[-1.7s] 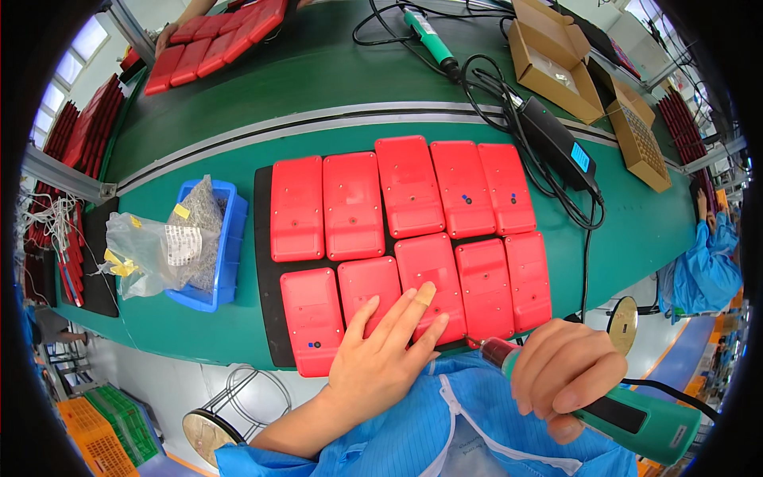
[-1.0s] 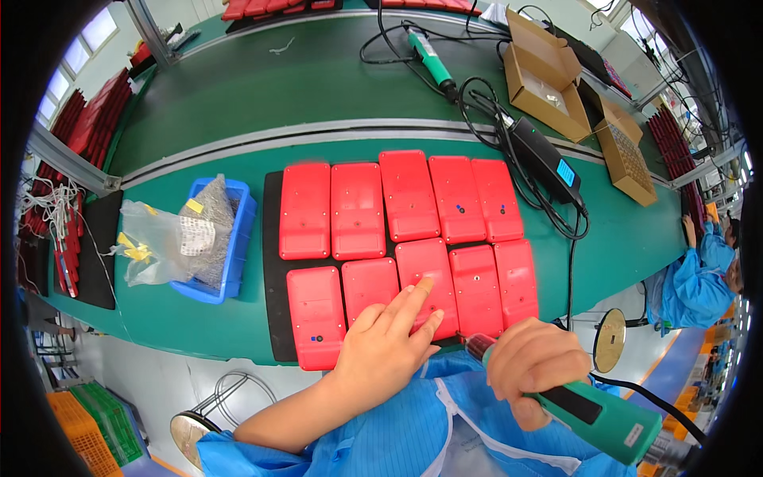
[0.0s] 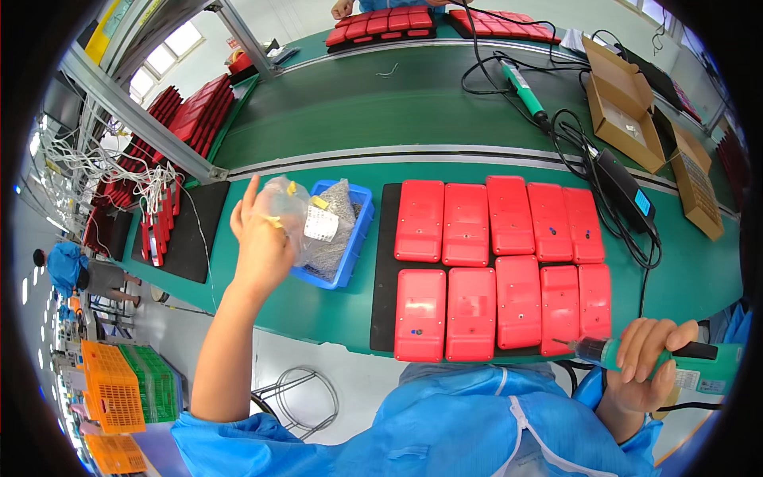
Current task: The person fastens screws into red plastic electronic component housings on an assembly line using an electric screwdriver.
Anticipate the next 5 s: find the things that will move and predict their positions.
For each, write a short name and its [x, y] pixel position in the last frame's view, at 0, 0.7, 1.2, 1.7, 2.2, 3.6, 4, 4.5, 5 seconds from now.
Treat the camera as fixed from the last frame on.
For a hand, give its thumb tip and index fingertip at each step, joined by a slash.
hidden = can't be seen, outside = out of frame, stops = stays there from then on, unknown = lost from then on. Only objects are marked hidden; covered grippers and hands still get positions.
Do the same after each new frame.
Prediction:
green electric screwdriver: [670, 361] [661, 363] [669, 364] [670, 375] [645, 410] [628, 380] [622, 409] [618, 393] [590, 393]
left hand: [290, 227]/[293, 207] [279, 232]/[276, 214] [319, 329]/[329, 322] [474, 339]/[489, 349] [486, 329]/[499, 340] [502, 358]/[517, 371] [501, 357]/[513, 369] [499, 357]/[523, 364] [522, 359]/[537, 360]
right hand: [669, 364]/[671, 338] [661, 367]/[664, 339] [659, 367]/[667, 336] [666, 391]/[672, 357] [630, 445]/[648, 406] [604, 414]/[608, 367] [595, 444]/[606, 405] [593, 430]/[607, 391] [567, 424]/[575, 390]

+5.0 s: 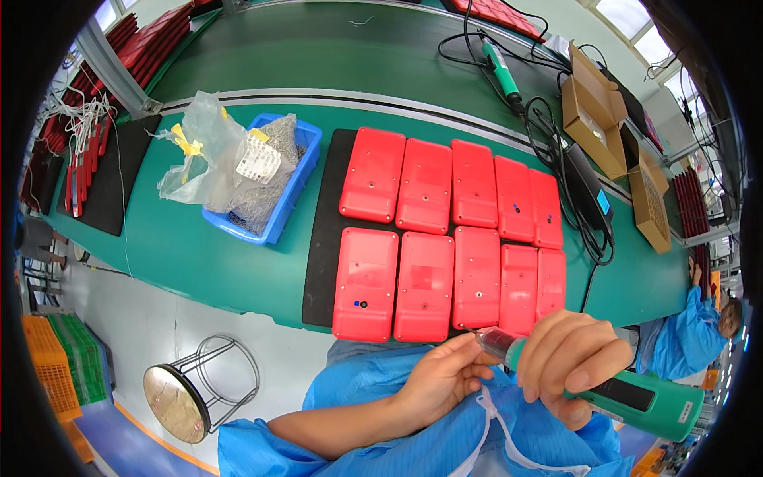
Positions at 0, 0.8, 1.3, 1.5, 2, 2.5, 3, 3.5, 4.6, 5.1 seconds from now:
green electric screwdriver: [591, 382] [590, 376] [584, 369] [580, 366] [579, 372] [571, 379] [633, 387] [643, 394] [651, 383] [659, 346]
small metal screw: hidden hidden hidden hidden hidden hidden [432, 352] hidden [478, 349] [448, 306]
left hand: [475, 342]/[491, 343] [471, 329]/[481, 345] [472, 326]/[483, 346] [471, 326]/[484, 345] [471, 325]/[488, 342] [473, 325]/[492, 336] [395, 305]/[472, 308] [409, 310]/[467, 310] [438, 348]/[451, 336] [432, 351]/[428, 322]
right hand: [567, 416]/[576, 379] [561, 411]/[570, 370] [549, 408]/[556, 361] [546, 408]/[552, 360] [520, 399]/[542, 357] [499, 384]/[518, 364] [632, 411]/[635, 373] [629, 427]/[634, 393] [649, 415]/[657, 382] [628, 387]/[642, 336]

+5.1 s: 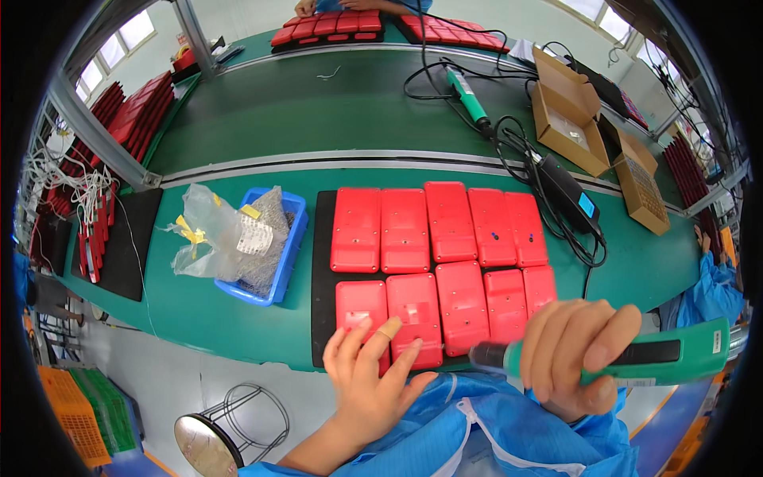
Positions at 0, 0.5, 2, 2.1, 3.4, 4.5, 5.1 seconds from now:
green electric screwdriver: [615, 359] [519, 307] [512, 254] [496, 238] [557, 263] [622, 295] [598, 365]
small metal screw: [416, 343] [372, 303] hidden hidden hidden hidden hidden
left hand: [429, 378]/[419, 354] [420, 377]/[409, 349] [431, 370]/[423, 340] [428, 365]/[417, 336] [240, 235]/[236, 233] [352, 318]/[349, 309] [387, 335]/[377, 336]
right hand: [586, 400]/[593, 353] [462, 335]/[467, 293] [442, 262]/[458, 249] [444, 245]/[453, 237] [548, 229]/[552, 215] [618, 266]/[617, 242] [603, 349]/[604, 321]

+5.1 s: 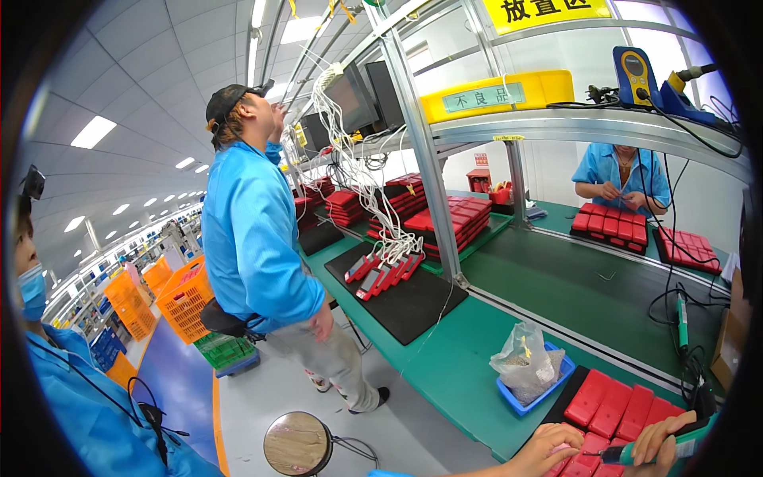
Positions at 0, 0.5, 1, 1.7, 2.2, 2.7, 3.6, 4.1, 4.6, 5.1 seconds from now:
green electric screwdriver: [668, 447] [670, 445] [672, 443] [671, 427] [671, 403] [650, 409] [644, 401] [645, 404] [643, 390] [645, 384]
left hand: [580, 449]/[574, 448] [585, 454]/[581, 452] [584, 454]/[582, 450] [579, 471]/[578, 470] outside/[558, 455] outside/[565, 474] stops
right hand: [672, 442]/[676, 423] [672, 434]/[676, 416] [677, 433]/[679, 418] [674, 419]/[669, 409] [659, 410]/[663, 395] [621, 423]/[632, 400] [609, 402]/[618, 399] [605, 402]/[613, 402] [602, 398]/[611, 381] [603, 392]/[616, 380]

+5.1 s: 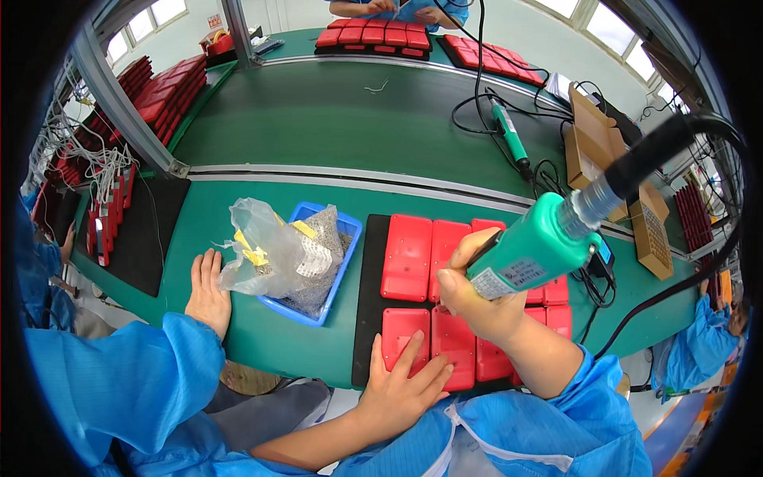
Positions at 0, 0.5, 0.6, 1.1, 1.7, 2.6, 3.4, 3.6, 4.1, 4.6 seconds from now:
green electric screwdriver: [520, 255] [564, 265] [600, 274] [625, 287] [651, 291] [652, 286] [597, 334] [588, 336] [503, 298] [478, 288]
small metal screw: hidden hidden hidden hidden hidden hidden [421, 356] [429, 357] [374, 314] [365, 312]
left hand: [442, 397]/[448, 369] [235, 275]/[225, 251] [242, 254]/[242, 237] [266, 264]/[274, 257] [201, 316]/[212, 319] [387, 340]/[376, 343] [427, 361]/[412, 355] [422, 365]/[414, 355] [423, 403]/[405, 352] [422, 398]/[405, 352]
right hand: [439, 278]/[458, 256] [491, 277]/[505, 246] [534, 274]/[551, 243] [600, 280]/[605, 253] [630, 280]/[634, 256] [635, 275]/[638, 252] [592, 361]/[579, 318] [540, 372]/[558, 316] [435, 319]/[442, 275] [403, 310]/[407, 271]

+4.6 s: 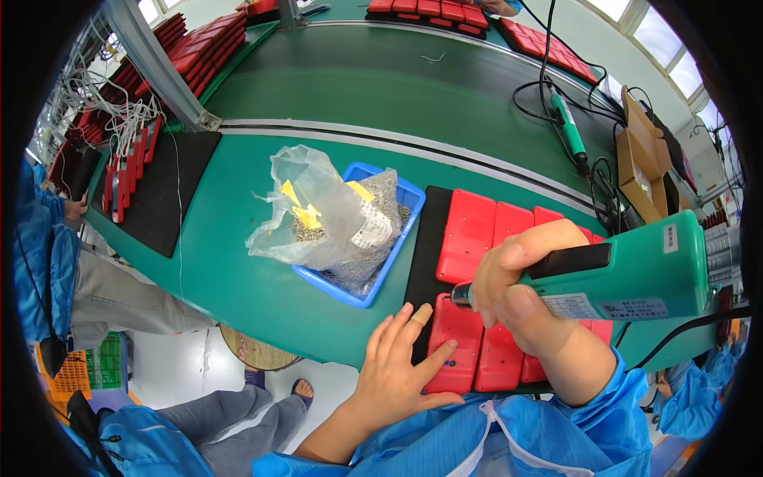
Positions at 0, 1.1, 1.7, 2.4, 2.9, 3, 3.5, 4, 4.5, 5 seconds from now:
green electric screwdriver: [582, 280] [556, 221] [671, 328] [676, 392] [681, 392] [683, 391] [696, 380] [615, 370] [595, 363] [584, 370]
small metal screw: hidden hidden hidden hidden [494, 375] [492, 377] [547, 383] [477, 361] [453, 345] [449, 343]
left hand: [462, 396]/[451, 344] [441, 373]/[437, 337] [407, 311]/[402, 307] [453, 392]/[448, 392] [484, 380]/[485, 376] [481, 379]/[484, 373] [497, 381]/[502, 369] [456, 402]/[446, 365] stops
right hand: [488, 299]/[504, 251] [482, 238]/[495, 220] [638, 330]/[649, 280] [681, 411]/[690, 361] [676, 416]/[679, 382] [678, 415]/[679, 382] [674, 404]/[675, 363] [539, 385]/[566, 344] [519, 379]/[540, 333] [497, 390]/[524, 351]

